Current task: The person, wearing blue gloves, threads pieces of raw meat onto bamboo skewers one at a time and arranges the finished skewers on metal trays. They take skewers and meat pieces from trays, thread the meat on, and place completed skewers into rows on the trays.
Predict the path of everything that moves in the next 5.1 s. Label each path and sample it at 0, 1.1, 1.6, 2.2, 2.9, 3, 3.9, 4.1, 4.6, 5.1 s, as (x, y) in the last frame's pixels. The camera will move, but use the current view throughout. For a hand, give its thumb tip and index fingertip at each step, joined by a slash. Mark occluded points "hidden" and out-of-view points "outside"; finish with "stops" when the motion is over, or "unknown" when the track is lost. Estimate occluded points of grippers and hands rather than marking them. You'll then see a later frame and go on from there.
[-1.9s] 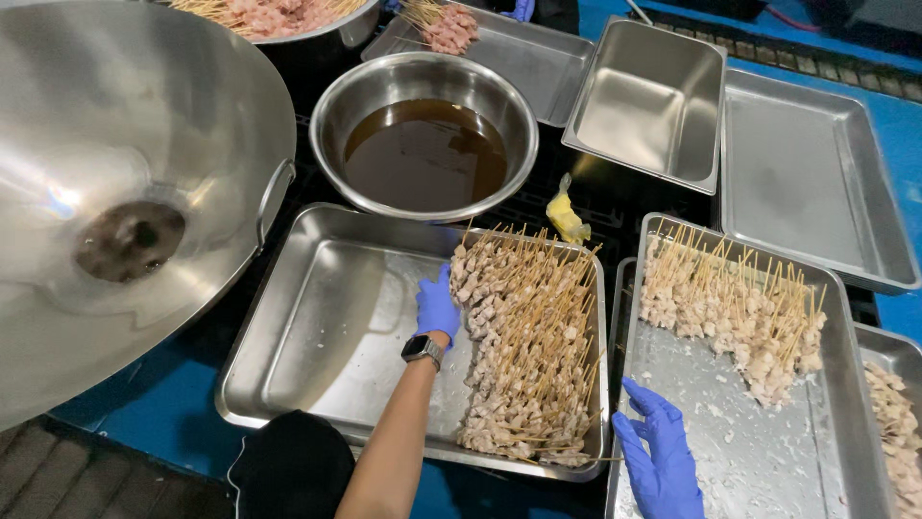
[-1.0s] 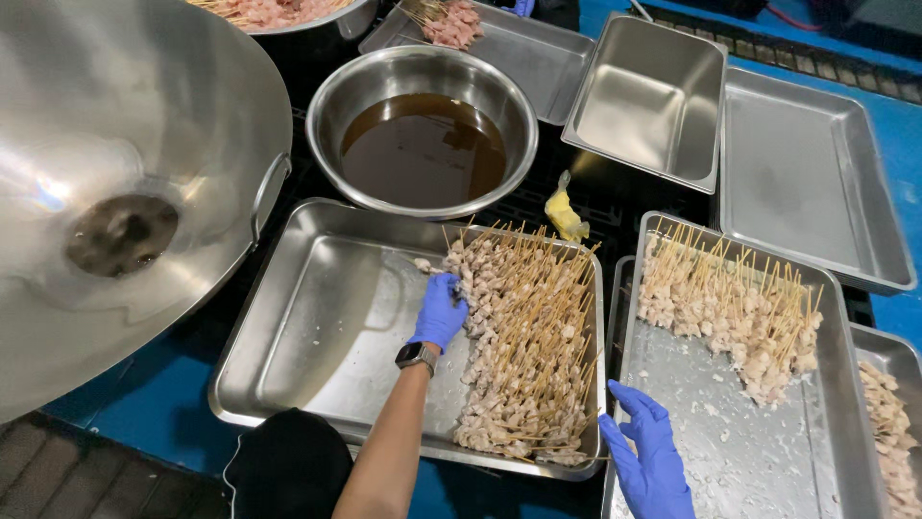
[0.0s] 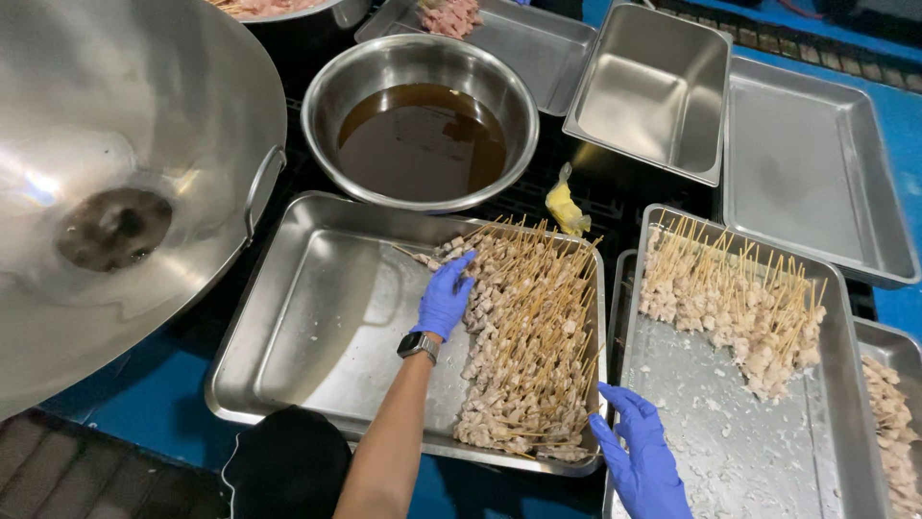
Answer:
single meat skewer: (422, 259) (428, 247) (450, 246) hidden hidden hidden hidden hidden hidden hidden
left hand: (470, 281)/(470, 254) (439, 246)/(425, 229) (452, 260)/(436, 238) (452, 263)/(446, 243) (438, 292)/(436, 282) (442, 287)/(434, 279) (460, 289)/(455, 257) (460, 289)/(469, 260) (457, 273)/(454, 255) (452, 295)/(440, 297)
right hand: (594, 425)/(602, 389) (589, 430)/(599, 394) (588, 434)/(595, 402) (587, 434)/(598, 399) (586, 436)/(600, 398) (585, 436)/(600, 400) (581, 440)/(594, 402) stops

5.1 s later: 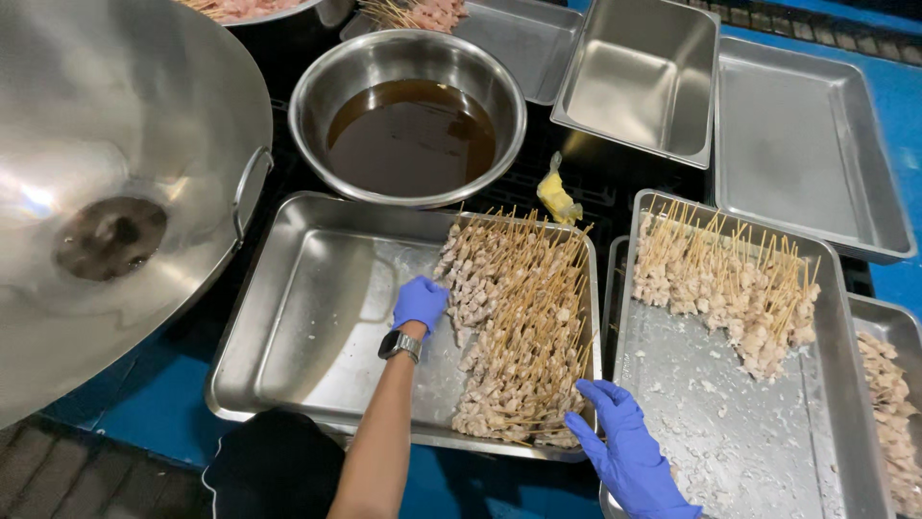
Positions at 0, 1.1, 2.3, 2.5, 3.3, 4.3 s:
left hand: (446, 289)/(434, 291) (450, 275)/(435, 250) (438, 268)/(421, 253) (473, 234)/(458, 216) (549, 346)/(555, 316) (548, 346)/(556, 318)
right hand: (570, 424)/(584, 385) (575, 424)/(588, 385) (605, 408)/(621, 372) (668, 390)/(678, 375) (732, 349)/(774, 356) (743, 337)/(774, 341)

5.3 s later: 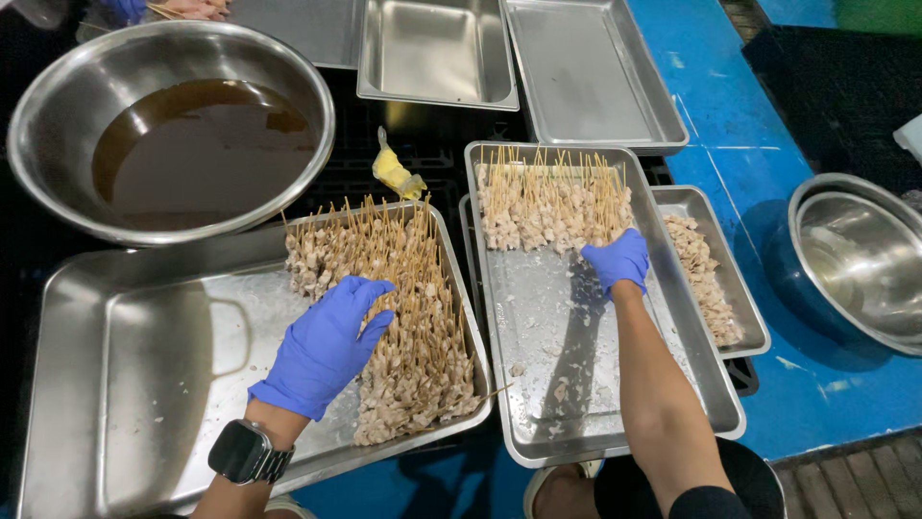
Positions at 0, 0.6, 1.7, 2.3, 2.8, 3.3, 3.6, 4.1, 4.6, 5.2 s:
small bunch of meat skewers: (621, 215) (620, 220) (644, 256) (477, 326) (469, 321) (468, 319) (463, 317) (478, 318) stops
left hand: (389, 318)/(388, 289) (391, 317)/(391, 289) (403, 328)/(402, 299) (477, 359)/(474, 333) (468, 355)/(458, 328) (467, 353)/(451, 323) (462, 348)/(446, 322) (456, 347)/(457, 326) (435, 326)/(439, 315) (466, 350)/(463, 335)
right hand: (584, 249)/(616, 245) (587, 243)/(602, 234) (646, 236)/(639, 231) (488, 345)/(483, 318) (476, 340)/(478, 320) (472, 335)/(481, 315) (475, 333)/(475, 312) (484, 327)/(467, 317) (479, 324)/(471, 322) (479, 334)/(474, 314)

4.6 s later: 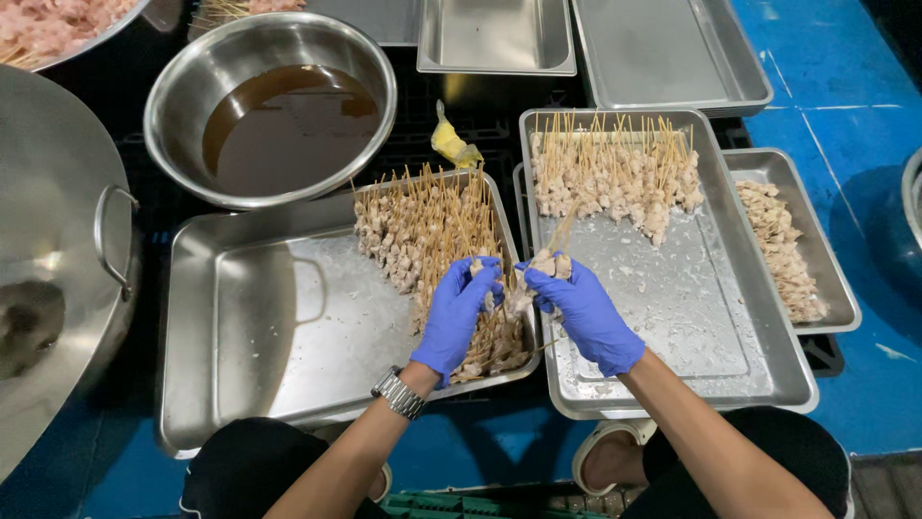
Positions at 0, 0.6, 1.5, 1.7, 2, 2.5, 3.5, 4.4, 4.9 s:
small bunch of meat skewers: (530, 270) (524, 271) (527, 278) (527, 276) (526, 271) (509, 273) (507, 274) (502, 295) (483, 297)
left hand: (490, 275)/(494, 266) (517, 296)/(515, 284) (519, 301)/(513, 286) (518, 297)/(520, 287) (513, 296)/(516, 285) (499, 287)/(497, 278) (503, 292)/(501, 288) (485, 270)/(508, 278) (470, 265)/(494, 266)
right hand: (530, 272)/(523, 272) (530, 282)/(526, 265) (524, 291)/(523, 274) (524, 287)/(524, 274) (530, 276)/(523, 276) (504, 303)/(506, 286) (504, 307)/(501, 293) (522, 298)/(517, 268) (506, 318)/(502, 278)

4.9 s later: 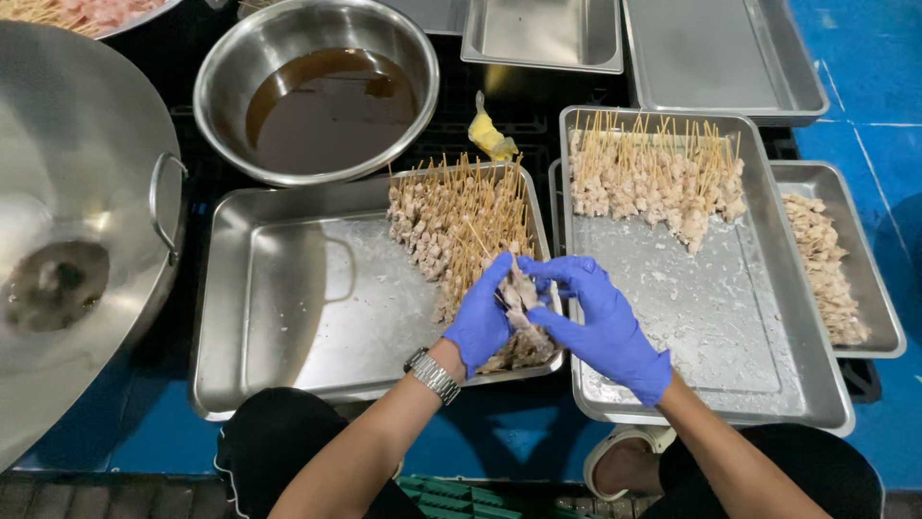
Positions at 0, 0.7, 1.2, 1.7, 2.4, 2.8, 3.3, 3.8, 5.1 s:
small bunch of meat skewers: (516, 291) (515, 280) (503, 285) (374, 227) (392, 222) (396, 216) (392, 218) (404, 203) (406, 212)
left hand: (503, 258)/(527, 261) (484, 246)/(523, 252) (510, 278)/(524, 269) (399, 224)/(396, 221) (414, 231)/(391, 229) (426, 219)/(399, 214) (390, 224)/(363, 218) (422, 225)/(412, 196) (405, 264)/(397, 253)
right hand: (540, 313)/(539, 273) (538, 301)/(545, 286) (545, 303)/(546, 287) (572, 279)/(571, 259) (563, 290)/(559, 273) (558, 295)/(555, 278) (553, 301)/(553, 283) (547, 307)/(546, 285) (548, 319)/(547, 292)

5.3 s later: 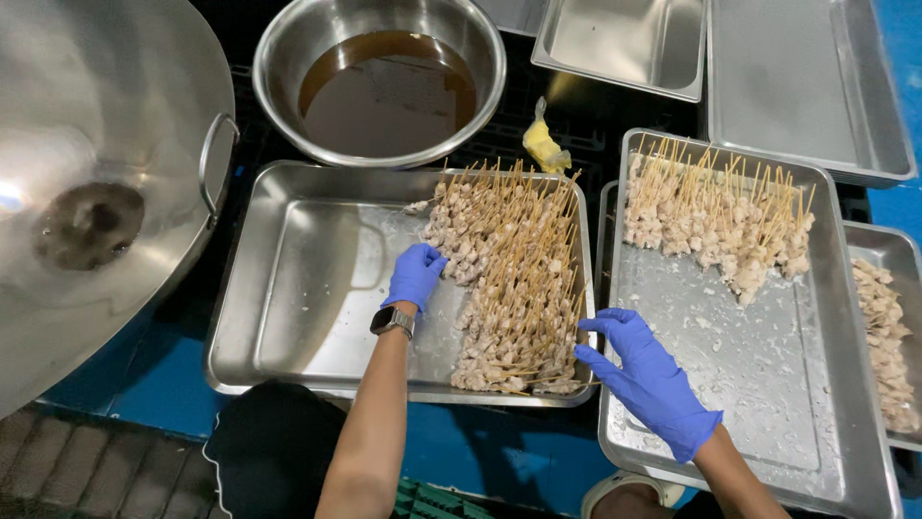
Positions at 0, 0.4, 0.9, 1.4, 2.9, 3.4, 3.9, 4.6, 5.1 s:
left hand: (445, 261)/(435, 258) (427, 241)/(420, 230) (430, 221)/(430, 204) (418, 241)/(422, 226) (453, 257)/(436, 240) (443, 251)/(435, 232) (471, 211)/(447, 188) (532, 302)/(537, 255) (539, 304)/(544, 263)
right hand: (582, 356)/(584, 327) (582, 356)/(586, 326) (579, 357)/(584, 327) (582, 359)/(586, 326) (577, 358)/(581, 325) (584, 359)/(587, 328) (642, 317)/(648, 298) (731, 253)/(772, 259) (746, 246)/(780, 262)

